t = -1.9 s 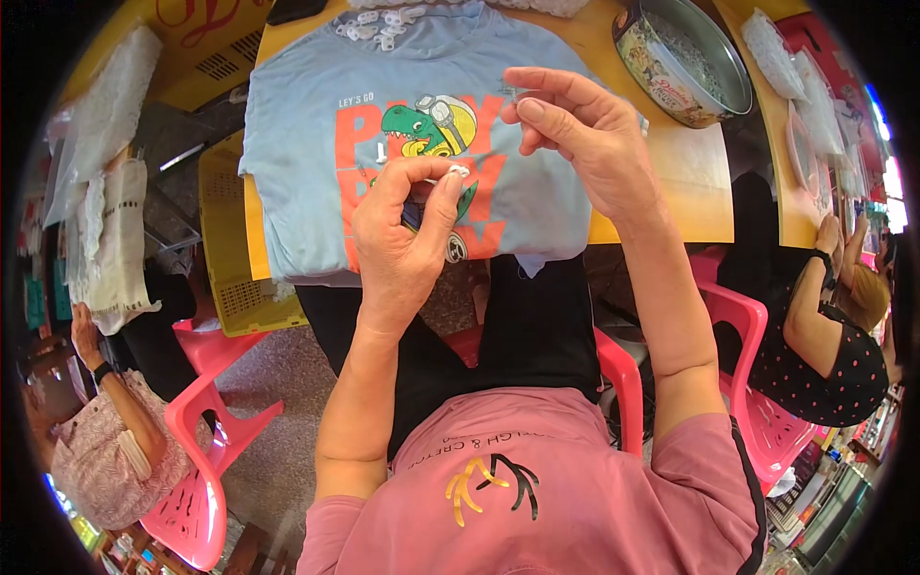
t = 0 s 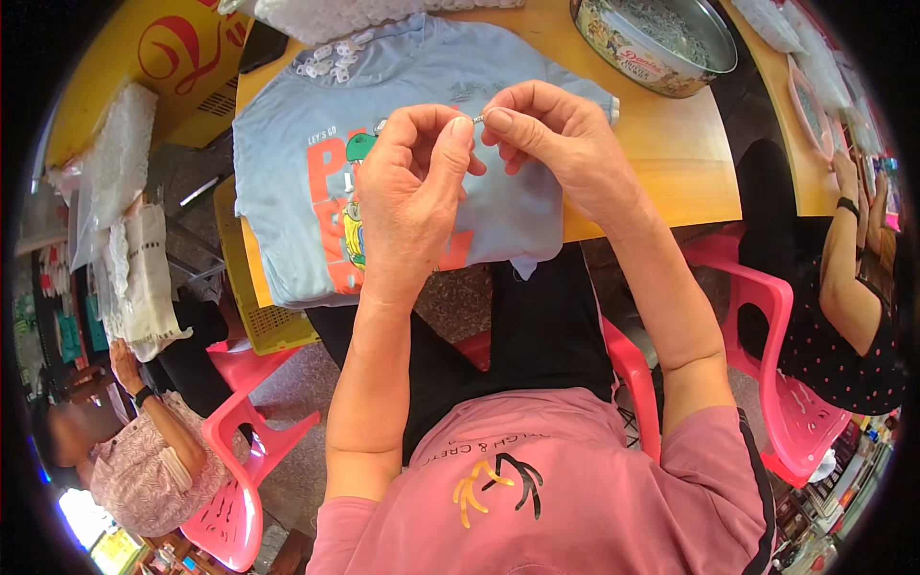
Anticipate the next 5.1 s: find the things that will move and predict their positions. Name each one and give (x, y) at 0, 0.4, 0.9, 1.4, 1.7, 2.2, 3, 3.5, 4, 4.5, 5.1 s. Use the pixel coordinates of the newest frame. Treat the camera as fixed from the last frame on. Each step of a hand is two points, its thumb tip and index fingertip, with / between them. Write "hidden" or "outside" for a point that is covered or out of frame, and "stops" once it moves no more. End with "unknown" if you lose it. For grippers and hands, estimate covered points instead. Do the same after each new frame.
left hand: (466, 123)/(463, 127) (461, 112)/(464, 120) (450, 110)/(472, 128) (477, 127)/(467, 122) (476, 118)/(475, 129) (449, 109)/(461, 131) (471, 117)/(461, 122) (463, 102)/(469, 115) (481, 123)/(470, 128) (480, 122)/(473, 126) (471, 110)/(471, 123)
right hand: (499, 113)/(485, 116) (496, 116)/(481, 112) (502, 117)/(496, 103) (498, 117)/(494, 109) (499, 115)/(501, 101) (500, 111)/(502, 101) (503, 119)/(504, 108) (510, 102)/(498, 97) (516, 88)/(505, 131) (515, 109)/(498, 139) (503, 124)/(503, 118)

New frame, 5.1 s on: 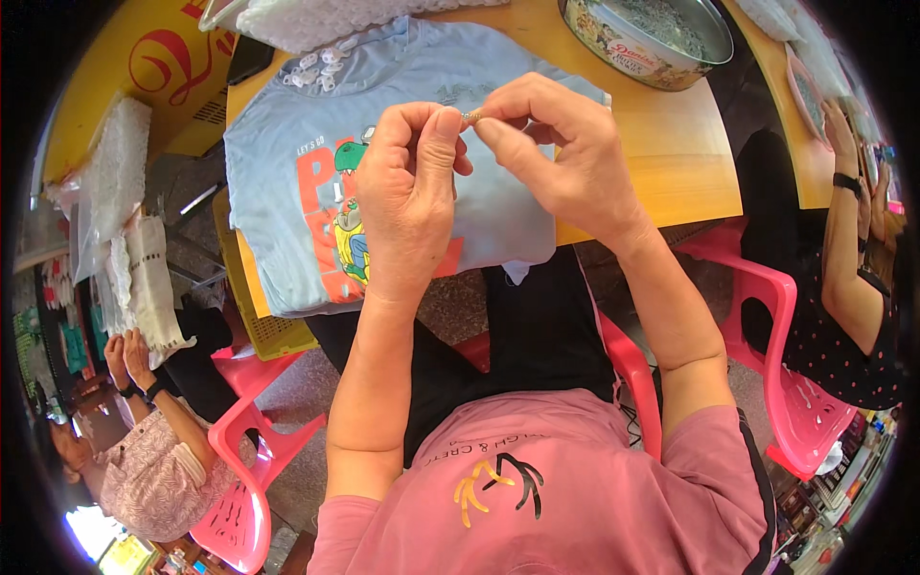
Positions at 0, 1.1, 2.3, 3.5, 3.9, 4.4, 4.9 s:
small metal wire spring: (470, 116) (477, 117) (480, 121) (470, 128) (469, 136) (470, 109) (467, 112)
left hand: (454, 115)/(456, 129) (464, 126)/(456, 118) (470, 131)/(466, 124) (453, 115)/(464, 128) (461, 127)/(463, 134) (464, 122)/(455, 120) (459, 119)/(453, 116)
right hand: (488, 128)/(488, 122) (488, 108)/(476, 119) (502, 98)/(498, 145) (483, 121)/(488, 153) (482, 137)/(494, 141) (482, 101)/(483, 136) (480, 108)/(475, 114)

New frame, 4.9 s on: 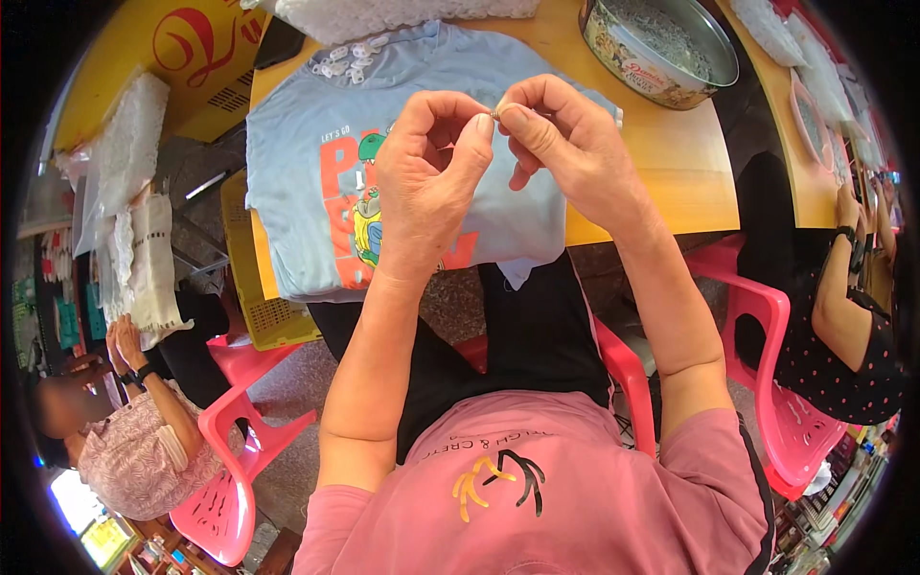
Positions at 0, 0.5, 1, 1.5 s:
left hand: (487, 119)/(482, 116) (473, 112)/(472, 114) (486, 116)/(484, 119) (508, 126)/(496, 125)
right hand: (508, 110)/(500, 117) (502, 117)/(496, 102) (511, 121)/(517, 113) (525, 118)/(521, 133)

